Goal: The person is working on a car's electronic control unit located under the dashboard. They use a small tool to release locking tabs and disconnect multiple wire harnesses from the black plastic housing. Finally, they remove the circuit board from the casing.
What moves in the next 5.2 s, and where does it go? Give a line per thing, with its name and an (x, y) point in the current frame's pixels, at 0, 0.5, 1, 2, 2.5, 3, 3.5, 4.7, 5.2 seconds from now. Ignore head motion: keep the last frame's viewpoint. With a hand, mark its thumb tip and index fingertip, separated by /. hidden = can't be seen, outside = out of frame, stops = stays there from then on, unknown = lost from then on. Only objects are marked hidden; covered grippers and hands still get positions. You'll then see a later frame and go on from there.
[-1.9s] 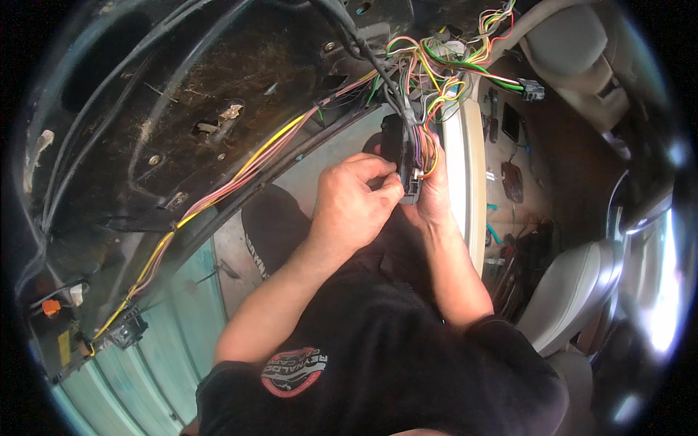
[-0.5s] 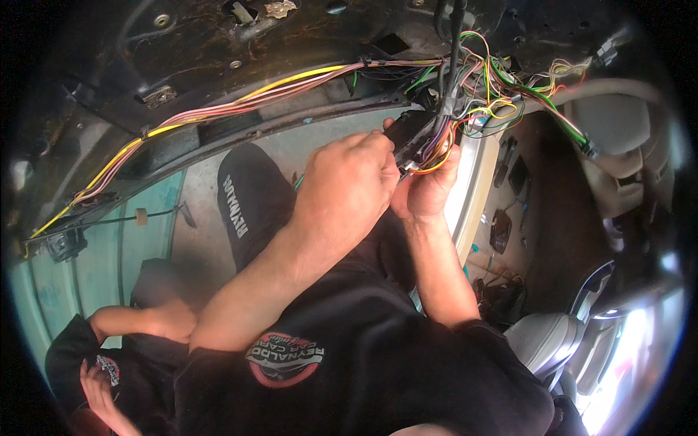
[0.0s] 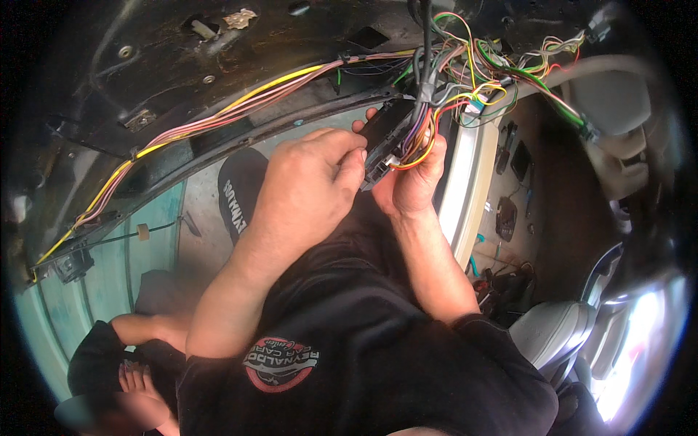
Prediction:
black plastic control unit: (390, 138) (396, 141) (407, 139) (422, 148) (422, 148) (420, 145) (449, 140) (440, 144) (452, 145)
small teal screwdriver: (299, 179) (299, 179) (299, 179) (299, 179) (299, 179) (299, 179) (299, 179) (389, 162) (393, 163)
left hand: (360, 156)/(360, 148) (362, 162)/(370, 146) (359, 152)/(353, 146) (391, 166)/(394, 155) (394, 167)/(392, 160) (387, 167)/(385, 159) (292, 171)/(286, 171) (352, 200)/(379, 156) (364, 188)/(378, 155)
right hand: (433, 133)/(389, 107) (435, 134)/(396, 107) (453, 140)/(408, 102) (458, 148)/(418, 113) (459, 147)/(421, 110) (455, 150)/(420, 116) (501, 150)/(457, 103) (472, 147)/(452, 111) (478, 149)/(465, 111)

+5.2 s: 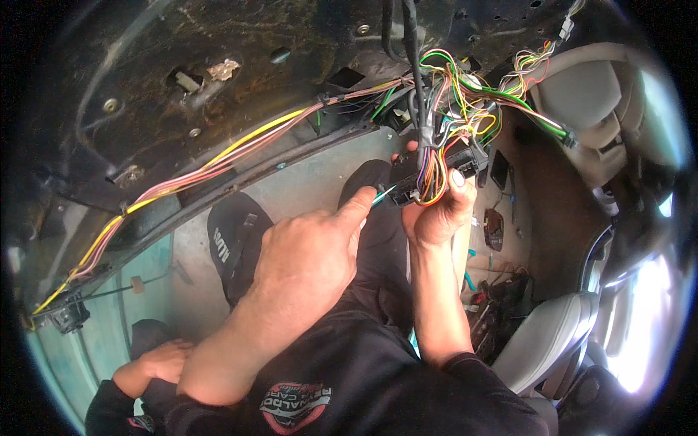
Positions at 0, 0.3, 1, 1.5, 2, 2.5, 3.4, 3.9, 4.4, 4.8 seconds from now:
black plastic control unit: (432, 171) (431, 174) (422, 165) (419, 160) (373, 168) (375, 159) (404, 180) (408, 168) (413, 165) (404, 176)
small teal screwdriver: (377, 198) (374, 199) (380, 186) (380, 179) (331, 182) (360, 185) (367, 201) (368, 192) (363, 191) (358, 189)
left hand: (353, 227)/(363, 193) (350, 228)/(360, 193) (359, 227)/(369, 181) (361, 223)/(367, 175) (300, 222)/(309, 176) (330, 227)/(346, 182) (357, 225)/(366, 199) (369, 202)/(362, 199) (376, 199)/(374, 190) (376, 197)/(370, 190)
right hand: (458, 172)/(441, 135) (460, 174)/(442, 139) (453, 172)/(427, 132) (465, 172)/(422, 132) (441, 176)/(381, 130) (422, 172)/(377, 127) (404, 192)/(415, 151) (414, 177)/(422, 140) (432, 169)/(412, 134) (421, 183)/(398, 143)

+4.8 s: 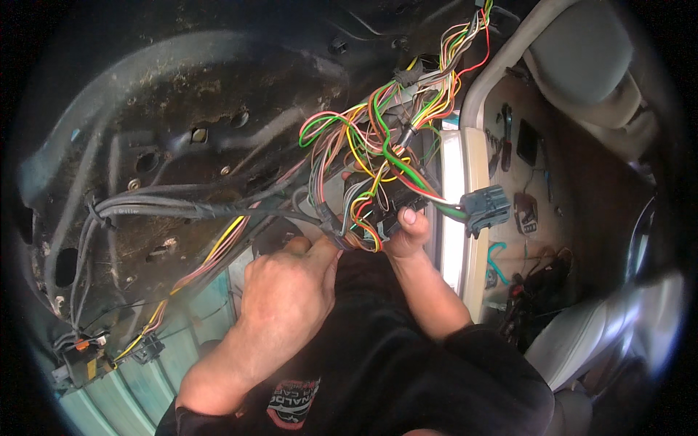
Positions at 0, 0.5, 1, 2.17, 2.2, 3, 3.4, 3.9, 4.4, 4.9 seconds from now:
black plastic control unit: (388, 204) (384, 203) (383, 199) (425, 199) (425, 199) (408, 213) (408, 214) (402, 215) (385, 204) (385, 206)
small teal screwdriver: (327, 243) (321, 243) (359, 215) (389, 236) (388, 236) (379, 259) (382, 252) (376, 254) (364, 240) (366, 265)
left hand: (332, 258)/(328, 250) (325, 263)/(330, 252) (345, 245)/(340, 243) (342, 284)/(369, 229) (343, 282)/(368, 227) (353, 281)/(365, 251) (354, 285)/(372, 247) (347, 290)/(363, 250) (337, 274)/(352, 239) (346, 292)/(344, 261)
right hand: (400, 213)/(383, 166) (403, 206)/(385, 152) (386, 208)/(389, 160) (412, 236)/(479, 150) (410, 237)/(478, 151) (452, 193)/(429, 183) (460, 202)/(438, 188) (454, 197)/(430, 190) (440, 186)/(413, 172) (434, 159)/(389, 168)

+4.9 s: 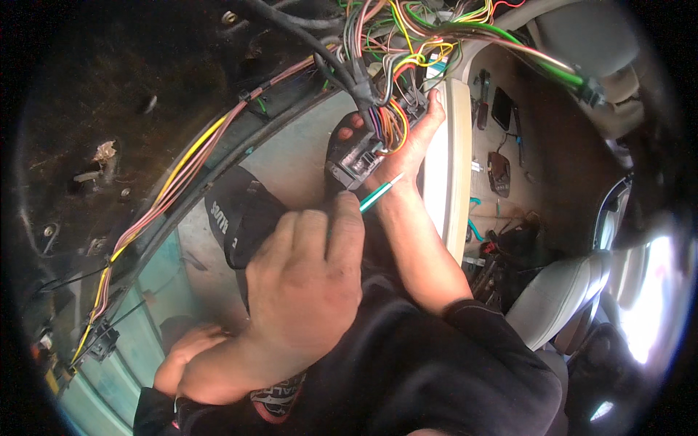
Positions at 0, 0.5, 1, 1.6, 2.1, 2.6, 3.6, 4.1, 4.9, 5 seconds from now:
black plastic control unit: (376, 140) (365, 139) (366, 141) (393, 139) (396, 142) (393, 144) (386, 166) (385, 169) (378, 181) (379, 185)
small teal screwdriver: (374, 196) (378, 189) (378, 196) (367, 189) (368, 191) (361, 183) hidden hidden hidden hidden
left hand: (346, 234)/(347, 192) (343, 227)/(349, 187) (340, 232)/(351, 194) (338, 227)/(345, 185) (332, 231)/(341, 188) (329, 217)/(334, 186) (375, 179)/(357, 162) (377, 181)/(365, 169) (361, 181)/(349, 173) (359, 184)/(349, 175)
right hand: (436, 93)/(384, 99) (421, 95)/(362, 91) (432, 95)/(369, 95) (467, 120)/(419, 102) (468, 121)/(415, 103) (478, 140)/(429, 103) (354, 207)/(428, 127) (363, 213)/(422, 133) (356, 232)/(417, 155) (357, 236)/(417, 159)

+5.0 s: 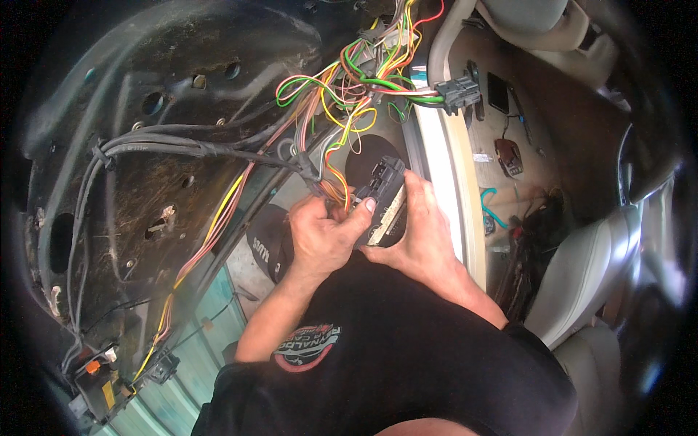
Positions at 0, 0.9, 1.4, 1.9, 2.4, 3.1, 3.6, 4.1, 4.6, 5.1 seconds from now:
black plastic control unit: (378, 199) (386, 190) (372, 183) (373, 186) (369, 191) (382, 174) (384, 187) (380, 195) stops
small teal screwdriver: hidden hidden (340, 231) (344, 237) (338, 239) (328, 252) (403, 234) (407, 236) (408, 229) (408, 225)
left hand: (360, 203)/(352, 198) (376, 217)/(360, 192) (369, 206)/(353, 189) (369, 209)/(351, 197) (362, 210)/(349, 198) (350, 244)/(335, 211) (404, 252)/(400, 219) (409, 252)/(405, 224) (407, 238)/(405, 247) (407, 237)/(400, 244)
right hand: (370, 246)/(407, 170) (364, 221)/(422, 162) (396, 204)/(398, 156) (390, 186)/(389, 157) (396, 156)/(377, 161) (435, 159)/(399, 150) (434, 192)/(410, 165) (429, 210)/(413, 178) (428, 207)/(412, 181) (424, 207)/(408, 180)

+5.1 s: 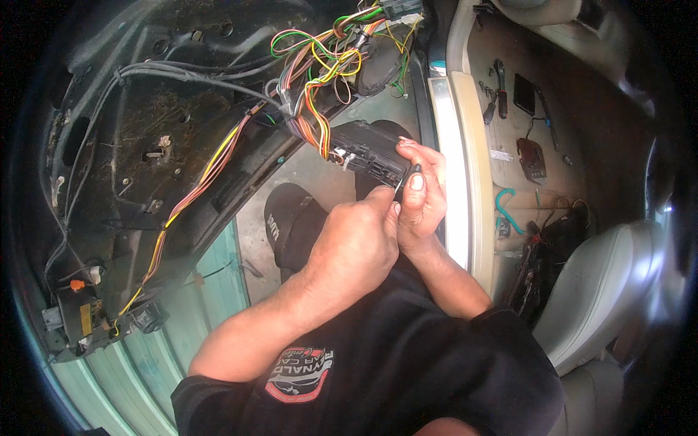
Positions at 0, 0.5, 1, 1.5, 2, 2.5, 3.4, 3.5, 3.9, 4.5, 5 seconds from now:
black plastic control unit: (366, 155) (363, 152) (368, 149) (378, 153) (371, 154) (356, 144) (368, 146) (368, 146) (369, 145) (366, 153) (370, 156)
small teal screwdriver: (396, 193) (390, 191) (352, 177) (368, 176) (362, 172) (355, 160) (343, 172) (342, 172) (347, 169) (356, 171) (357, 174)
left hand: (393, 205)/(386, 213) (391, 207)/(380, 215) (343, 203)/(343, 180) (338, 201)/(345, 180) (322, 202)/(335, 188) (327, 190)/(328, 178) (324, 197)/(323, 182) (322, 197)/(324, 180) (320, 198)/(324, 182) (336, 189)/(326, 187) (334, 201)/(332, 195)
right hand: (413, 174)/(402, 148) (407, 177)/(399, 149) (422, 132)/(397, 141) (430, 136)/(411, 135) (420, 134)/(407, 131) (400, 117)/(393, 117) (414, 116)/(401, 124) (415, 116)/(401, 124) (416, 117)/(401, 125) (416, 129)/(399, 132) (419, 134)/(398, 137)

